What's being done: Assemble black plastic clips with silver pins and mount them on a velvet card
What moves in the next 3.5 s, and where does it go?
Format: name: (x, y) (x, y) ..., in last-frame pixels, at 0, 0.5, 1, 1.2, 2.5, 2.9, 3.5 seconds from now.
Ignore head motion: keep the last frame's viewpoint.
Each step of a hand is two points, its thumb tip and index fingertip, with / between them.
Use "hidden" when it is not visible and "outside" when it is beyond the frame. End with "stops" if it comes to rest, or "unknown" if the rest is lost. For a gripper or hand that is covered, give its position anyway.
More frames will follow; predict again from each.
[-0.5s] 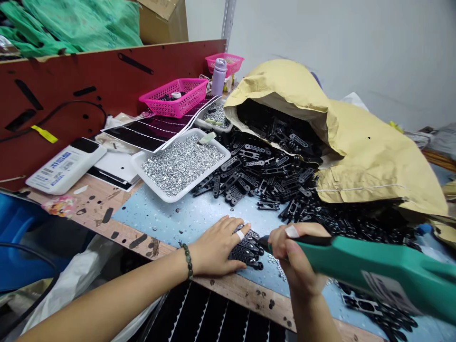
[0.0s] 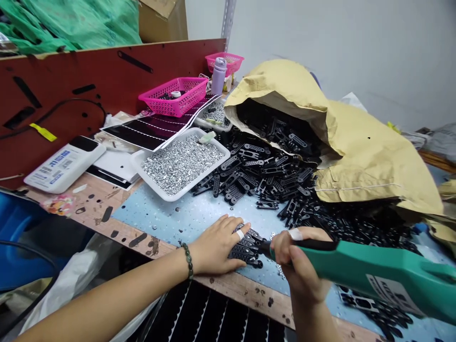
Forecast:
green electric screwdriver: (374, 273) (367, 257) (360, 263) (359, 256) (343, 239) (360, 275) (420, 305)
left hand: (246, 267)/(252, 226) (245, 267)/(254, 227) (244, 272)/(253, 246) (233, 250)/(241, 240) (237, 264)/(246, 240) stops
right hand: (294, 245)/(299, 240) (290, 239)/(297, 233) (290, 244)/(296, 237) (292, 239)/(296, 233) (275, 235)/(280, 230) (282, 259)/(286, 252) (300, 263)/(309, 258)

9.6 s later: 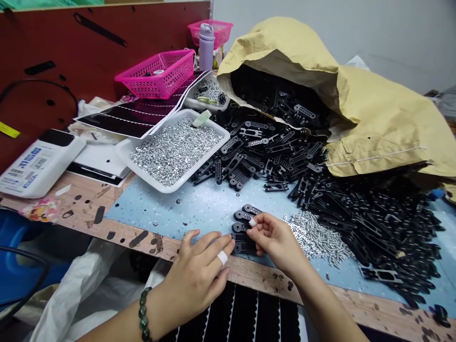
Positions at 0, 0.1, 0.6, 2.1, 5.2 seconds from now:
black velvet card with white lines: (246, 316) (246, 316) (246, 316) (229, 312) hidden
left hand: (226, 262)/(240, 245) (228, 262)/(241, 243) (232, 256)/(244, 240) outside/(313, 327) (189, 250)/(204, 234)
right hand: (247, 228)/(251, 226) (247, 229)/(251, 227) (259, 241)/(252, 229) outside/(320, 330) (277, 227)/(272, 233)

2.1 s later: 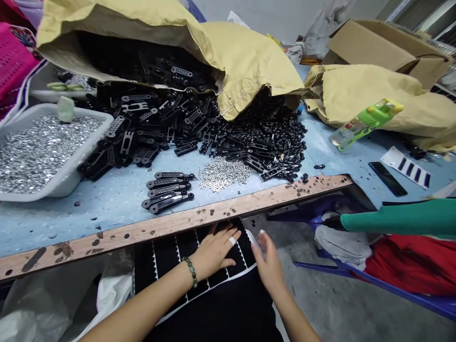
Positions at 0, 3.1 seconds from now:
left hand: (233, 263)/(242, 232) (79, 237)/(91, 216)
right hand: (252, 244)/(257, 232) (166, 178)/(173, 186)

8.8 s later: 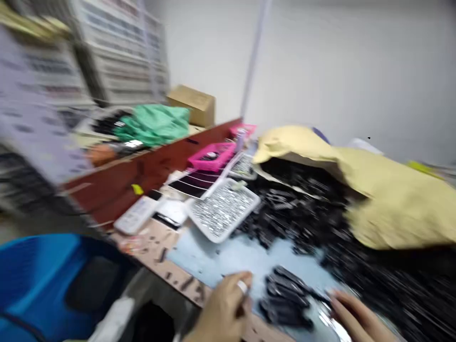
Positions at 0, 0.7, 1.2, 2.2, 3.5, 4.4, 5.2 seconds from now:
black plastic clip: hidden (288, 277) (287, 279) (294, 280) (291, 295) (291, 287) (281, 285)
black plastic clip: (286, 286) (286, 286) (286, 286) (286, 286) (293, 301) (292, 295) (281, 295)
black plastic clip: (286, 295) (286, 295) (286, 295) (286, 295) (301, 312) (301, 305) (295, 310)
black plastic clip: (281, 307) (281, 307) (281, 307) (281, 307) hidden (296, 315) (297, 326)
black plastic clip: (289, 318) (289, 318) (289, 318) (289, 318) hidden (310, 326) outside
left hand: (256, 308)/(265, 291) (264, 302)/(285, 284) (267, 301)/(286, 283) (274, 292)/(294, 275) (283, 324)/(295, 283) (295, 325)/(300, 284) (263, 285)/(275, 276)

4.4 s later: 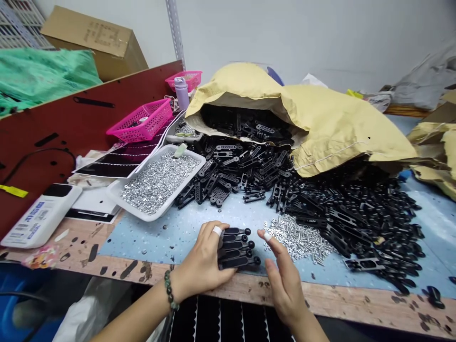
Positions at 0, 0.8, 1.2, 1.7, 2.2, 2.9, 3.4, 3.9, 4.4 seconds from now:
black plastic clip: (234, 255) (230, 266) (230, 266) (230, 266) (230, 266) (230, 266) (230, 266) (226, 266) (232, 259)
black plastic clip: (239, 262) (240, 284) (240, 284) (240, 277) (239, 275) (242, 271) (234, 279) stops
left hand: (230, 264)/(235, 229) (196, 246)/(212, 232) (219, 257)/(215, 226) (228, 312)/(238, 288) (225, 315)/(238, 286) (230, 318)/(243, 285) (200, 290)/(217, 256) (212, 297)/(224, 268) (204, 299)/(224, 271)
right hand: (267, 260)/(261, 235) (241, 228)/(239, 226) (250, 256)/(245, 248) (245, 266)/(246, 268) (246, 268)/(247, 273) (250, 267)/(254, 263) (235, 276)/(233, 271) (229, 252)/(233, 255) (230, 261)/(230, 242)

